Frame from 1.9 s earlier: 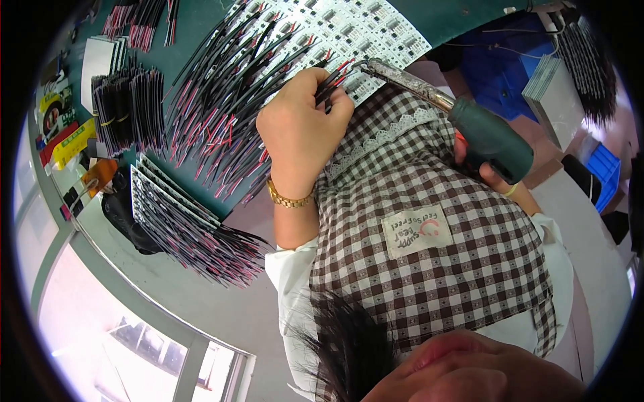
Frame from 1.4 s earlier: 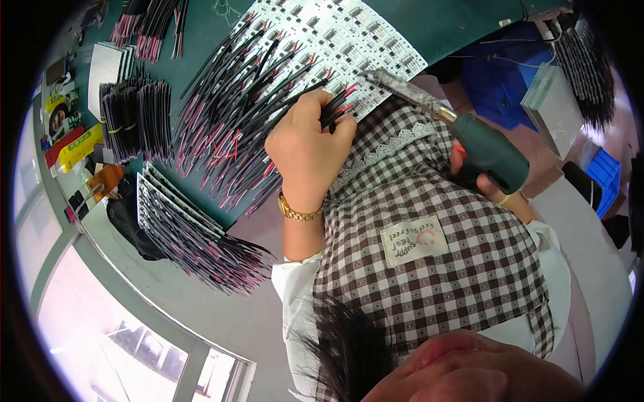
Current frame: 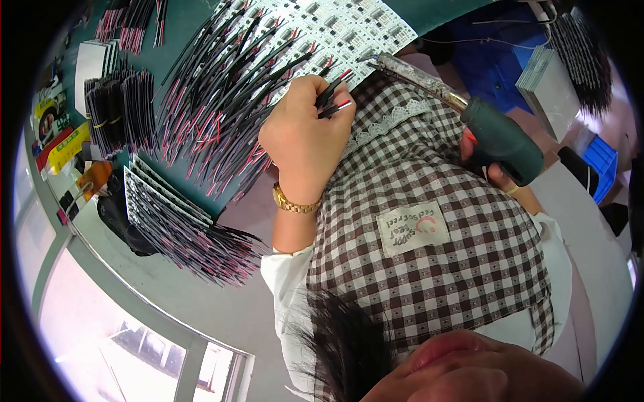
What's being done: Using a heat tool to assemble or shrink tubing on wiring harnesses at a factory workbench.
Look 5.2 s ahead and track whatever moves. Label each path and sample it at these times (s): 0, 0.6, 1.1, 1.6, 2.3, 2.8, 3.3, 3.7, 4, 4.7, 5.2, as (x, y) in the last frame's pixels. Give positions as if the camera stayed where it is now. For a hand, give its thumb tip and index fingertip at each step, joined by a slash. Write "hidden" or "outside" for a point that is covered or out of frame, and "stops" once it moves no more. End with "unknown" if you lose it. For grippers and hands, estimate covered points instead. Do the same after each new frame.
dark green soldering gun: (482, 121) (469, 119) (486, 120) (476, 121) (486, 118) (490, 121) (566, 71) (503, 88) (488, 107) (493, 101) (488, 112)
black wires with red and white tips: (325, 104) (324, 104) (318, 96) (324, 94) (327, 88) (338, 89) (323, 93) (321, 88) (345, 71) (304, 77) (351, 84)
left hand: (342, 89)/(322, 92) (339, 88)/(322, 93) (338, 87)/(321, 90) (344, 85)/(325, 87) (348, 85)/(335, 82) (350, 85)/(337, 77) (338, 87)/(324, 77) (322, 84)/(318, 65) (363, 63)/(346, 63) (324, 62)/(315, 55) (365, 67)/(356, 67)
right hand: (499, 176)/(465, 125) (474, 171)/(465, 143) (487, 176)/(475, 138) (484, 177)/(474, 146) (503, 175)/(479, 118) (494, 171)/(481, 127) (563, 125)/(558, 83) (509, 141)/(480, 86) (487, 159)/(464, 110) (494, 155)/(471, 110) (492, 166)/(475, 128)

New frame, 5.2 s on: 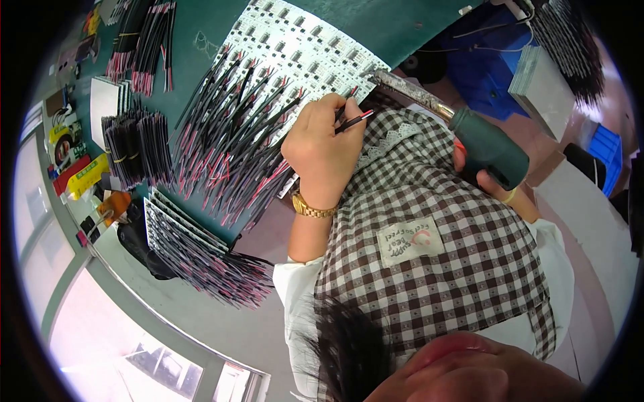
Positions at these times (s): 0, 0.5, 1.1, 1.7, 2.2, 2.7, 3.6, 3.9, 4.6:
dark green soldering gun: (469, 129) (465, 133) (480, 129) (471, 133) (487, 128) (473, 130) (488, 103) (496, 96) (480, 105)
black wires with red and white tips: (340, 123) (340, 124) (339, 119) (333, 115) (331, 116) (328, 108) (352, 138) (353, 153) (325, 105)
left hand: (350, 105)/(342, 106) (351, 104)/(344, 106) (351, 106)/(342, 103) (345, 109)/(339, 103) (346, 110)/(341, 103) (349, 102)/(339, 94) (351, 138)/(349, 111) (348, 147)/(348, 119) (338, 94)/(332, 94)
right hand: (479, 179)/(459, 146) (473, 191)/(460, 141) (486, 180)/(466, 145) (473, 179)/(467, 160) (491, 185)/(469, 128) (487, 183)/(468, 143) (508, 159)/(468, 109) (511, 153)/(470, 107) (494, 163)/(463, 110)

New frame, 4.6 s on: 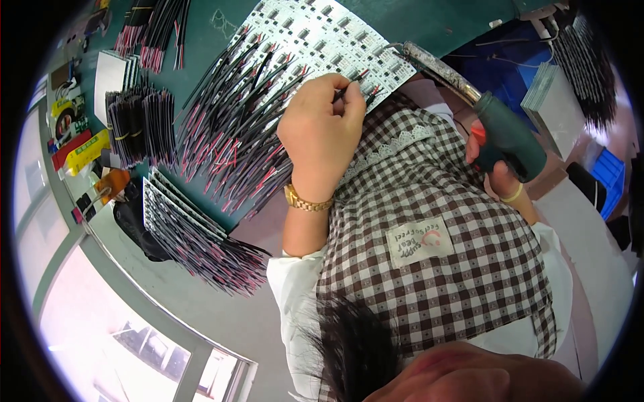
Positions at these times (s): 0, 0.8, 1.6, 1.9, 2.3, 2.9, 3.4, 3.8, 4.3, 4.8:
dark green soldering gun: (491, 114) (475, 130) (486, 128) (482, 130) (485, 127) (481, 129) (479, 129) (479, 133) (484, 124) (491, 115)
black wires with red and white tips: (337, 97) (338, 105) (333, 97) (330, 96) (330, 94) (335, 99) (332, 98) (335, 100) (337, 102) (338, 113)
left hand: (352, 88)/(345, 87) (351, 92)/(346, 96) (353, 85)/(345, 84) (352, 84)/(344, 83) (350, 82)/(342, 79) (354, 86)/(347, 89) (352, 85)/(345, 82) (352, 86)/(345, 82) (351, 97)/(349, 86) (338, 127)/(345, 103)
right hand: (501, 171)/(473, 117) (482, 189)/(465, 145) (487, 184)/(473, 141) (487, 188)/(471, 140) (488, 185)/(471, 140) (488, 186)/(465, 146) (479, 183)/(468, 151) (485, 188)/(468, 146) (481, 179)/(467, 135) (495, 171)/(468, 116)

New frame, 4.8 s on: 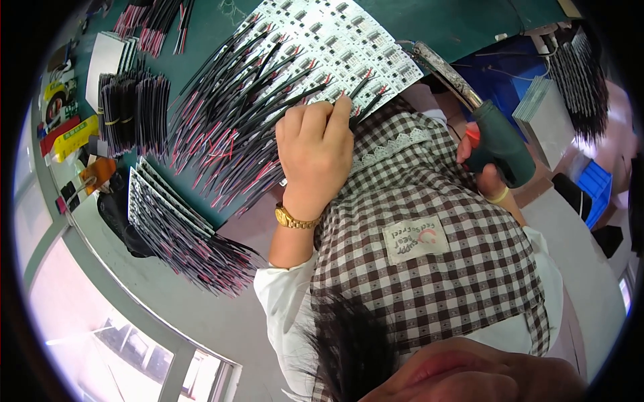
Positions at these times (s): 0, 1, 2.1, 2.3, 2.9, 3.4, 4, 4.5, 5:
dark green soldering gun: (488, 121) (495, 93) (479, 89) (477, 85) (479, 29) (446, 34) (440, 78) (453, 79) (444, 76)
bunch of black wires with blue tips: (160, 116) (160, 116) (162, 100) (130, 176) (199, 70) (275, 71) (293, 78) (292, 79) (268, 78)
left hand: (338, 123)/(348, 98) (158, 45)/(152, 36) (163, 111)/(153, 114) (118, 171)/(116, 175) (174, 64)/(170, 31) (283, 47)/(292, 24) (294, 58)/(299, 32) (294, 59)/(301, 33) (288, 44)/(298, 31)
right hand: (490, 175)/(465, 121) (500, 145)/(475, 97) (484, 136)/(457, 87) (479, 133)/(453, 87) (483, 87)/(449, 51) (456, 104)/(424, 62) (447, 150)/(432, 113) (453, 160)/(435, 100) (480, 152)/(436, 110)

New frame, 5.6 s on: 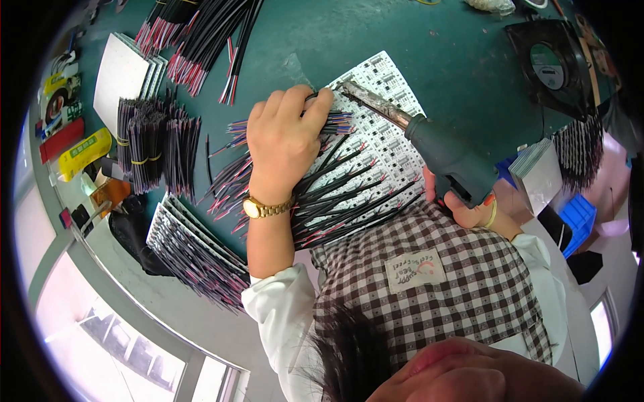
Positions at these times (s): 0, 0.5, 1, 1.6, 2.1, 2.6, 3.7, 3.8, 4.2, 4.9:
dark green soldering gun: (429, 139) (461, 143) (444, 148) (443, 155) (436, 149) (429, 151) (429, 152) (425, 152) (443, 152) (450, 168)
bunch of black wires with blue tips: (292, 127) (291, 137) (297, 134) (312, 136) (311, 135) (311, 139) (312, 137) (309, 138) (308, 141) (322, 146)
left hand: (313, 106)/(325, 96) (306, 120)/(322, 104) (312, 127)/(316, 110) (318, 124)/(340, 102) (329, 125)/(345, 105) (331, 128)/(348, 107) (326, 122)/(346, 110) (325, 123)/(345, 110) (322, 125)/(344, 110) (344, 126)/(337, 123)
right hand: (442, 207)/(421, 165) (470, 199)/(440, 155) (452, 195)/(427, 160) (450, 202)/(427, 157) (443, 200)/(425, 160) (434, 198)/(423, 164) (437, 202)/(422, 172) (437, 201)/(420, 172) (445, 200)/(426, 175) (445, 212)/(433, 184)

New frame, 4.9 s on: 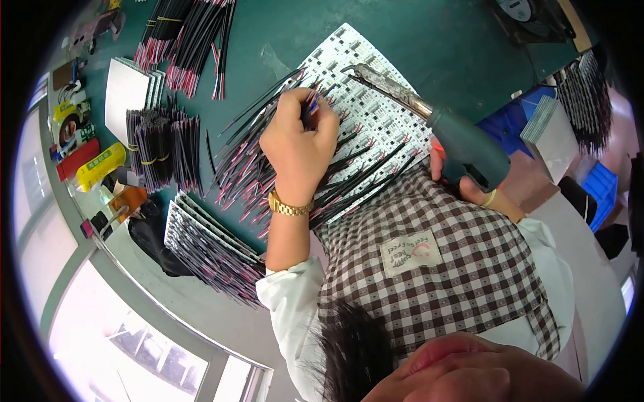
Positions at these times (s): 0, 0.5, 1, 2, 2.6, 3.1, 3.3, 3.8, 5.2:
dark green soldering gun: (451, 131) (431, 130) (426, 130) (427, 125) (439, 118) (445, 107) (440, 112) (429, 125) (427, 123)
bunch of black wires with blue tips: (300, 125) (298, 114) (301, 117) (294, 107) (288, 111) (272, 127) (288, 119) (291, 116) (292, 105)
left hand: (320, 101)/(311, 99) (324, 99)/(312, 99) (323, 100)/(311, 98) (320, 93)/(314, 91) (313, 92)/(307, 86) (281, 109)/(267, 103) (307, 102)/(295, 99) (315, 100)/(303, 98) (319, 97)/(305, 93)
right hand: (452, 183)/(433, 151) (440, 183)/(424, 161) (431, 180)/(423, 172) (439, 176)/(423, 151) (446, 169)/(427, 142) (453, 162)/(432, 127) (456, 172)/(425, 121) (448, 180)/(421, 138) (447, 178)/(420, 137)

